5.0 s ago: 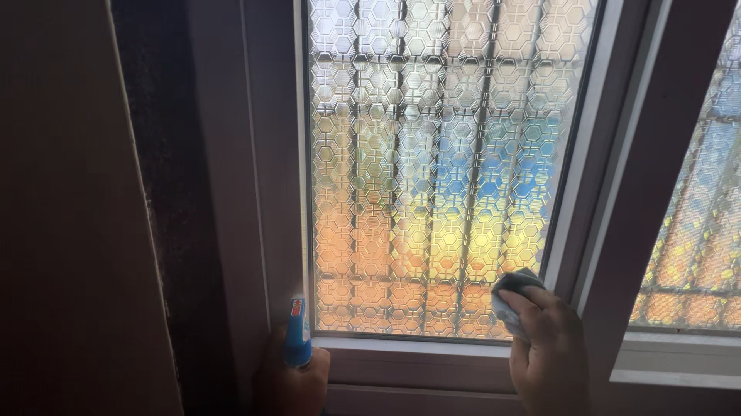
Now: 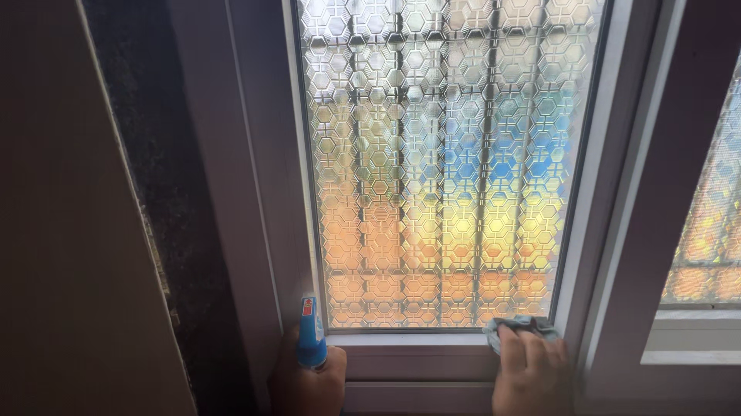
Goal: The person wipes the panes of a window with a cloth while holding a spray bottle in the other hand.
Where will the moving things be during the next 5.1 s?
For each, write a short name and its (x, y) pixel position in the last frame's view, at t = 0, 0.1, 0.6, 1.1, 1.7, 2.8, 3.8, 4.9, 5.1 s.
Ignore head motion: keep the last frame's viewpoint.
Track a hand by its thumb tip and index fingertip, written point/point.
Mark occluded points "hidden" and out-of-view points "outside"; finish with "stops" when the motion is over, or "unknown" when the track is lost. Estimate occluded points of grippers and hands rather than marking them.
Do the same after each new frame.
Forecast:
grey wiping cloth: (518, 330) (500, 331) (374, 347) (460, 348) (337, 251) (483, 183) (366, 153) (451, 251) (553, 112)
right hand: (501, 344)/(504, 319) (482, 350)/(484, 323) (393, 358)/(379, 337) (463, 363)/(460, 334) (333, 243)/(325, 250) (445, 257)/(449, 198) (340, 239)/(332, 179) (453, 329)/(427, 261) (480, 194)/(509, 120)

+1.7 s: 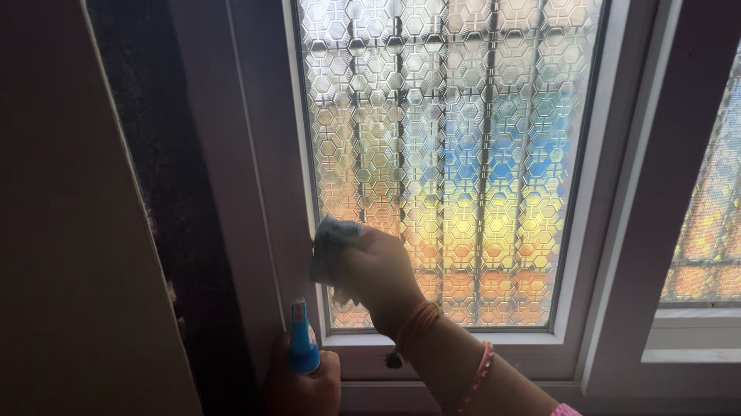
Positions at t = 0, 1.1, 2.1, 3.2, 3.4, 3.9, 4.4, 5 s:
blue spray bottle: (303, 354) (306, 354) (308, 358) (305, 353) (308, 351) (325, 361) (389, 370) (471, 370)
grey wiping cloth: (333, 248) (481, 177) (361, 149) (449, 247) (551, 103) (462, 300) (403, 329) (394, 337)
left hand: (328, 346)/(309, 327) (331, 357)/(322, 331) (328, 358)/(318, 335) (327, 354)/(317, 330) (329, 355)/(319, 332) (355, 364)/(344, 334) (415, 351)/(397, 315) (421, 357)/(394, 318)
right hand: (329, 240)/(321, 247) (443, 253)/(447, 193) (337, 236)/(326, 175) (452, 325)/(425, 257) (478, 188)/(507, 112) (460, 341)/(455, 308) (428, 387)/(440, 341) (458, 400)/(453, 339)

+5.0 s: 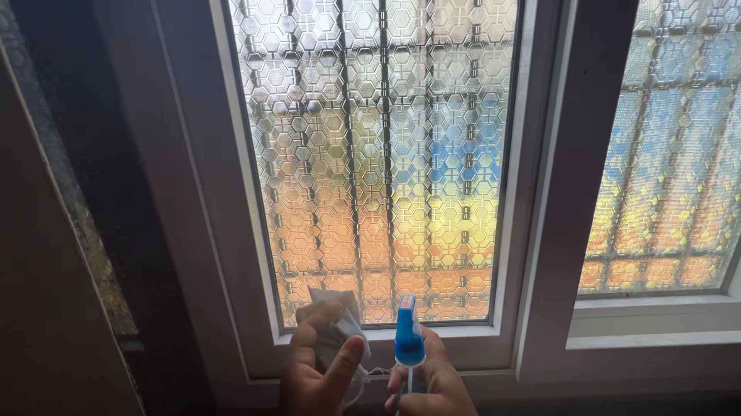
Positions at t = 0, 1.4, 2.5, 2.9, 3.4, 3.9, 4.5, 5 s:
blue spray bottle: (409, 356) (469, 367) (485, 362) (486, 355) (485, 359) stops
grey wiping cloth: (335, 328) (315, 161) (461, 200) (456, 297) (432, 197) (342, 106) (457, 99) (472, 199)
left hand: (356, 345)/(338, 311) (335, 187)/(319, 148) (434, 210)/(469, 202) (441, 282)/(473, 268) (413, 228)/(441, 211) (343, 141)/(347, 106) (425, 126)/(463, 100) (437, 202)/(482, 196)
right hand: (393, 383)/(397, 329) (476, 367)/(444, 343) (496, 345)/(461, 332) (507, 333)/(467, 323) (499, 345)/(464, 327) stops

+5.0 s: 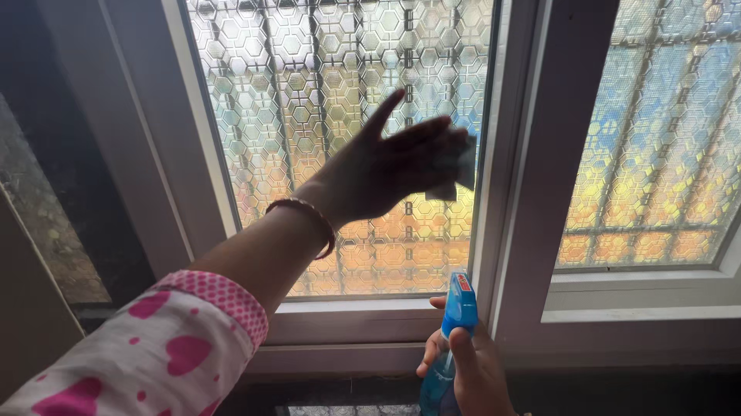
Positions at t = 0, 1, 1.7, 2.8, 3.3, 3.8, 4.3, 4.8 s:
blue spray bottle: (454, 336) (455, 335) (454, 336) (458, 334) (456, 335) (352, 339) (280, 317) (264, 334)
grey wiping cloth: (449, 165) (360, 243) (295, 248) (248, 112) (285, 292) (333, 272) (304, 264) (274, 259)
left hand: (412, 168)/(459, 162) (337, 251)/(364, 221) (308, 283)/(293, 226) (277, 162)/(251, 123) (307, 312)/(281, 276) (317, 289)/(328, 281) (299, 313)/(295, 278) (266, 320)/(260, 271)
right hand: (466, 326)/(438, 303) (465, 322)/(440, 299) (460, 320)/(441, 301) (458, 319)/(444, 301) (458, 319)/(445, 301) (357, 357)/(370, 292) (305, 329)/(323, 281) (288, 269)/(282, 269)

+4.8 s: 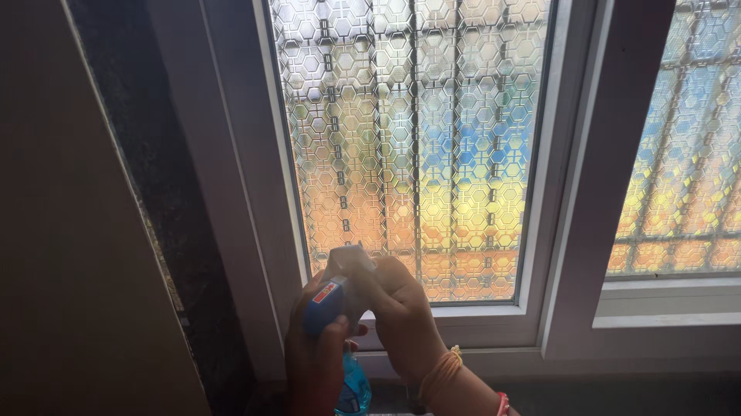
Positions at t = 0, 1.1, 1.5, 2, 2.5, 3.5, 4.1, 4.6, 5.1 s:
blue spray bottle: (336, 335) (322, 333) (322, 327) (269, 326) (272, 322) (275, 323) (274, 323) (273, 321) (266, 322)
grey wiping cloth: (351, 266) (333, 289) (329, 283) (451, 84) (400, 187) (299, 127) (321, 63) (330, 151) (329, 303)
left hand: (339, 322)/(327, 278) (347, 315)/(336, 310) (343, 310)/(332, 308) (285, 310)/(281, 302) (287, 311)/(287, 316) (290, 312)/(287, 312) (289, 313)/(284, 308) (287, 312)/(282, 309) (281, 311)/(272, 304)
right hand: (366, 274)/(357, 275) (329, 286)/(328, 296) (327, 278)/(322, 289) (442, 110)/(449, 80) (376, 238)/(371, 183) (323, 170)/(283, 137) (324, 102)/(293, 91) (338, 170)/(311, 159) (340, 319)/(323, 308)

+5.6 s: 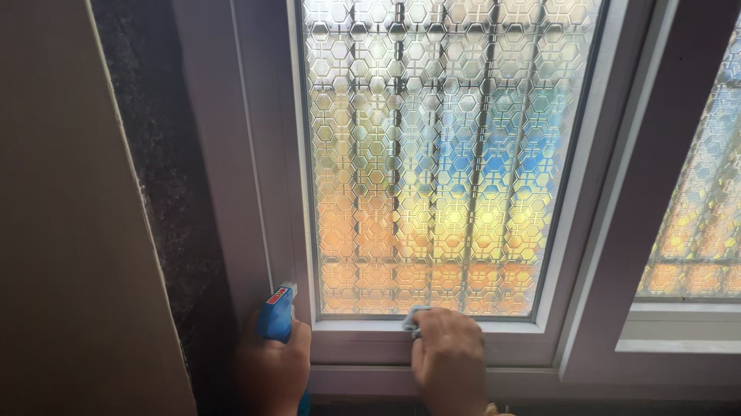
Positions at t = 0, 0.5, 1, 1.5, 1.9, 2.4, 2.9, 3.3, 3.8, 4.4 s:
blue spray bottle: (277, 332) (274, 335) (281, 338) (471, 343) (566, 338) (711, 342) outside outside (727, 322) (696, 321)
grey wiping cloth: (419, 322) (424, 326) (638, 334) (543, 353) outside (697, 336) (617, 358) (632, 324) (729, 235) (672, 247)
framed sliding mesh screen: (697, 173) (697, 173) outside outside (698, 165) (598, 172) (528, 181) (522, 182) stops
left hand: (294, 323)/(284, 316) (291, 328)/(282, 326) (300, 327)/(293, 340) (493, 323)/(473, 296) (592, 308)/(574, 287) outside/(723, 309) outside outside outside/(694, 291) (714, 329)/(658, 285)
right hand: (421, 336)/(417, 317) (432, 342)/(427, 320) (615, 321)/(644, 310) (534, 353)/(547, 322) outside (690, 340)/(700, 297) (652, 341)/(640, 317) (693, 296)/(713, 283) (666, 260)/(695, 229) (681, 272)/(658, 253)

